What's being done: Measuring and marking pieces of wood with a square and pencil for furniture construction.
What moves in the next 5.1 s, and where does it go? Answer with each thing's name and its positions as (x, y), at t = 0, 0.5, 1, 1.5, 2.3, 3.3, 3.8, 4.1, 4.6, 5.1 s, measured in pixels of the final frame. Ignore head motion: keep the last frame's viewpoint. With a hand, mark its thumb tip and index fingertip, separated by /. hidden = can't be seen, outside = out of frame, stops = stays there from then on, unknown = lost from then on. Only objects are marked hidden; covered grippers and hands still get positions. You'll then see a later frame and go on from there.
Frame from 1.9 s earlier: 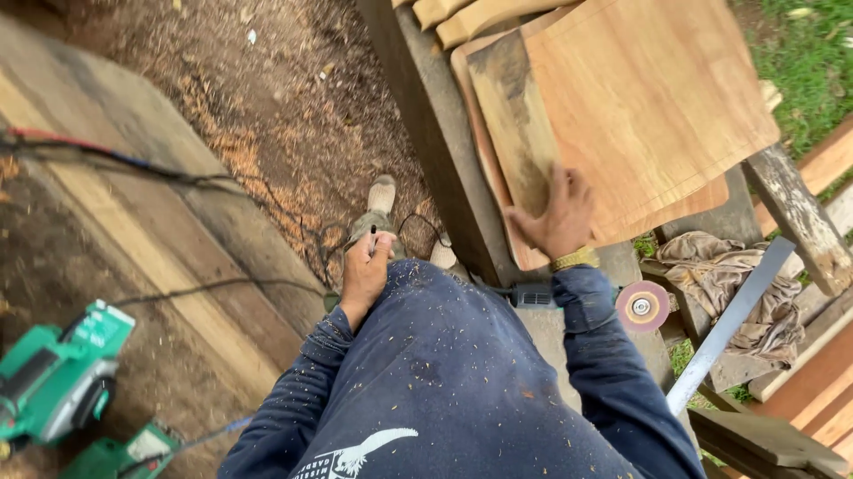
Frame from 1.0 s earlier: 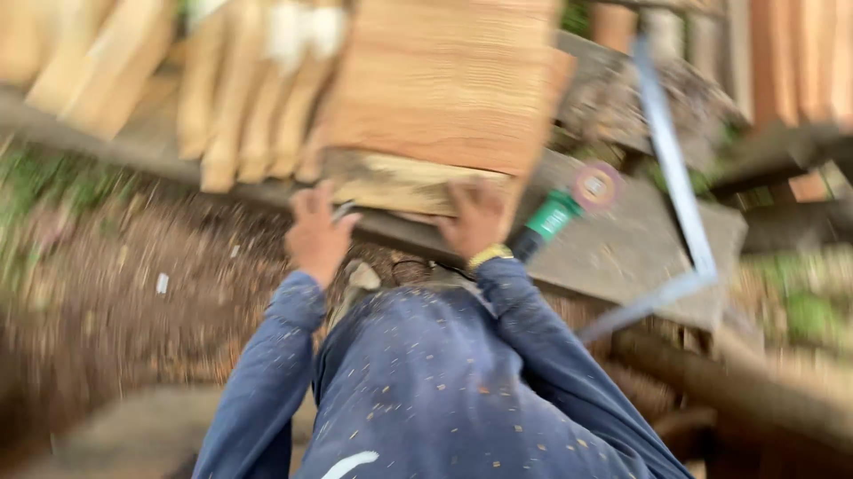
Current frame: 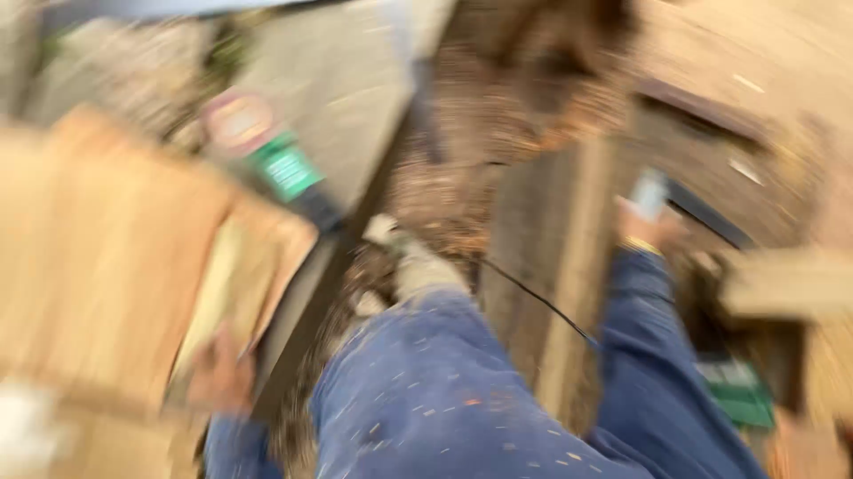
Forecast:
short pale wooden plank with dark stains: (224, 309) (254, 282) (251, 275) (240, 291) stops
small metal try square: (682, 202) (765, 259) (694, 235) (504, 188) (373, 258) (300, 305) (272, 349) (247, 350) (229, 357) (229, 356)
white marking pen with black cap: (249, 344) (258, 326) (184, 332) (191, 384) (213, 384) (287, 396) (242, 408) (223, 404) (216, 397) (215, 397)
green angle grinder with sanding disc: (280, 166) (280, 166) (280, 166) (280, 166) (280, 166) (374, 115) (392, 117) stops
left hand: (234, 345)/(225, 333) (267, 322)/(237, 300) (197, 318)/(153, 331) (219, 371)/(152, 385) (226, 364)/(213, 367) (288, 377)/(303, 376) (248, 392)/(264, 386) (234, 392)/(245, 388) (225, 390)/(237, 384) (224, 390)/(236, 385)
right hand: (620, 201)/(646, 205) (730, 266)/(761, 268) (673, 207)/(665, 201) (518, 259)/(512, 240) (432, 215)/(431, 220) (386, 147)/(393, 96) (356, 281)/(368, 287) (335, 300)/(343, 302) (314, 305)/(322, 301) (312, 306)/(319, 298)

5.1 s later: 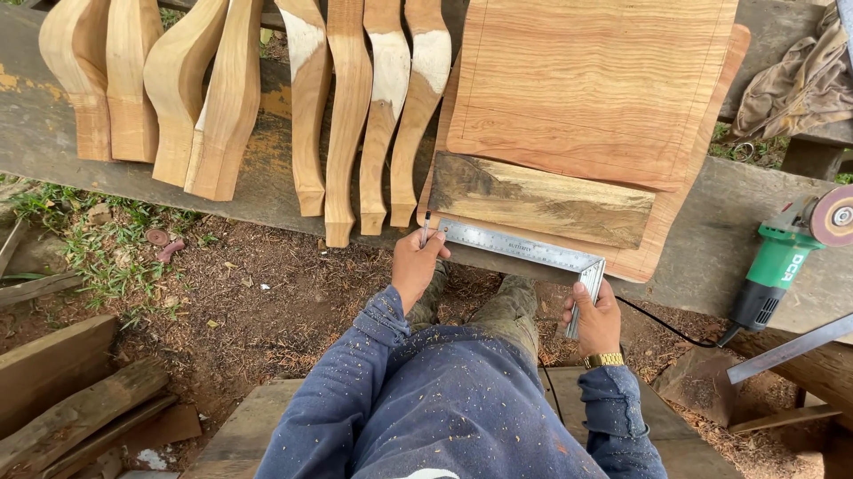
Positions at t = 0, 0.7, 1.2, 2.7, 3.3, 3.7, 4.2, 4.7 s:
small metal try square: (538, 253) (540, 251) (539, 252) (541, 254) (542, 254) (549, 269) (670, 315) (725, 300)
white marking pen with black cap: (425, 229) (428, 229) (425, 229) (430, 253) (432, 250) (431, 272) (562, 311) (620, 313)
left hand: (441, 235)/(445, 242) (443, 236)/(448, 240) (441, 235)/(446, 239) (440, 237)/(440, 226) (441, 235)/(441, 227) (445, 257)/(445, 240) (571, 316)/(583, 296) (627, 318)/(640, 296)
right hand: (578, 283)/(577, 281) (580, 283)/(579, 280) (579, 282)/(578, 279) (577, 287)/(578, 282) (577, 286)/(579, 278) (593, 300)/(591, 295) (721, 349)/(715, 349) (783, 331)/(777, 328)

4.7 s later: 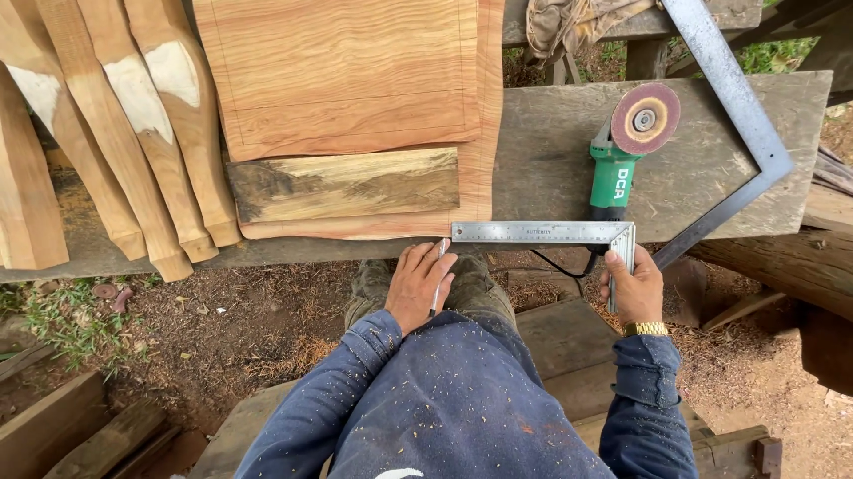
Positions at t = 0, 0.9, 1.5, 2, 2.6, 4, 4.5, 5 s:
small metal try square: (557, 233) (553, 233) (554, 233) (554, 232) (554, 232) (562, 240) (536, 149) (557, 156)
white marking pen with black cap: (439, 277) (442, 276) (441, 275) (442, 276) (433, 237) (397, 250) (332, 189) (325, 189)
left hand: (450, 278)/(452, 255) (456, 276)/(453, 253) (457, 276)/(453, 252) (457, 275)/(454, 251) (453, 230)/(450, 227) (428, 225)/(430, 216) (359, 219)/(345, 171) (350, 220)/(337, 171)
right hand: (608, 251)/(608, 249) (601, 252)/(604, 257) (601, 253)/(604, 256) (601, 252)/(603, 255) (601, 251)/(604, 254) (617, 260)/(609, 262) (581, 199)/(567, 198) (585, 211)/(571, 210)

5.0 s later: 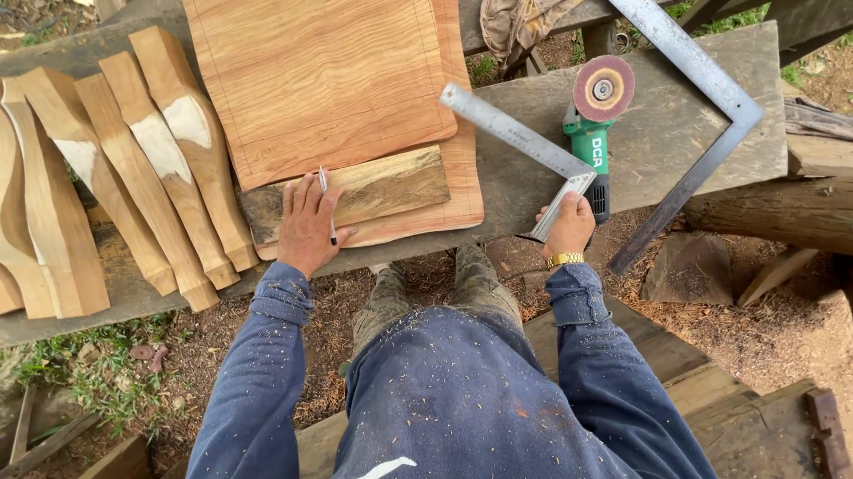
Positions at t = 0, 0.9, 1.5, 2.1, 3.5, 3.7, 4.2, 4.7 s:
short pale wooden plank with dark stains: (349, 194) (341, 201) (349, 206) (350, 212) stops
small metal try square: (536, 146) (516, 145) stops
white marking pen with black cap: (328, 206) (243, 238) (239, 241) (242, 246) (239, 243) (240, 237) (237, 239) (239, 244)
left hand: (354, 232)/(336, 189) (275, 228)/(241, 216) (258, 239)/(245, 227) (264, 240)/(252, 229) (259, 237)/(249, 227) (263, 238)/(254, 226) (261, 238)/(251, 226) (255, 238)/(245, 229)
right hand: (571, 190)/(558, 192) (498, 206)/(511, 192) (454, 208)/(454, 186) (463, 212)/(461, 196) (460, 212)/(459, 195) (459, 211)/(457, 194) (456, 212)/(456, 194) (451, 213)/(453, 196)

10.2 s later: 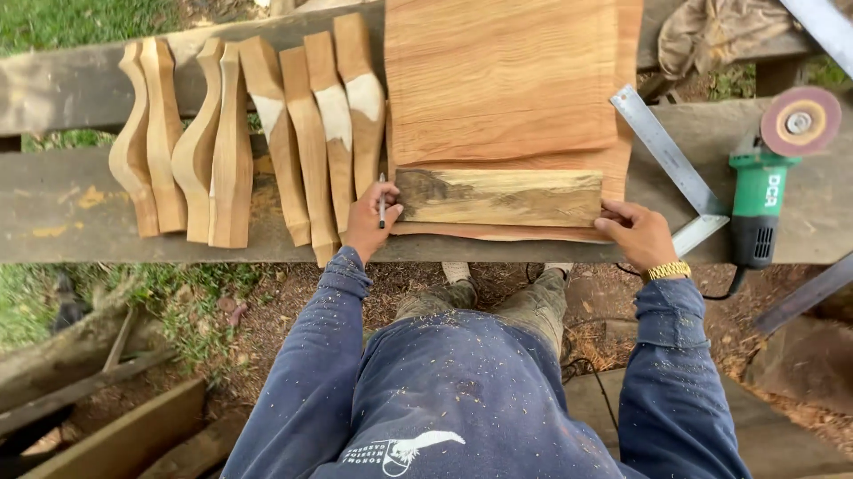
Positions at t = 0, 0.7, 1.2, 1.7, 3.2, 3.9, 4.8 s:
short pale wooden plank with dark stains: (498, 197) (482, 196) (476, 197) (468, 200) (512, 202) (501, 204) (513, 193)
white marking pen with black cap: (382, 202) (387, 203) (387, 208) (391, 210) (397, 207) (396, 210) (472, 261)
left hand: (400, 206)/(395, 193) (402, 206)/(396, 194) (402, 209)/(396, 198) (401, 210)/(394, 200) (410, 208)/(409, 198) (405, 209)/(402, 201) (484, 244)/(484, 241)
right hand: (596, 222)/(603, 203) (604, 220)/(612, 202) (607, 221)/(613, 201) (607, 221)/(613, 201) (605, 222)/(608, 202) (601, 222)/(605, 202) (691, 230)/(716, 225)

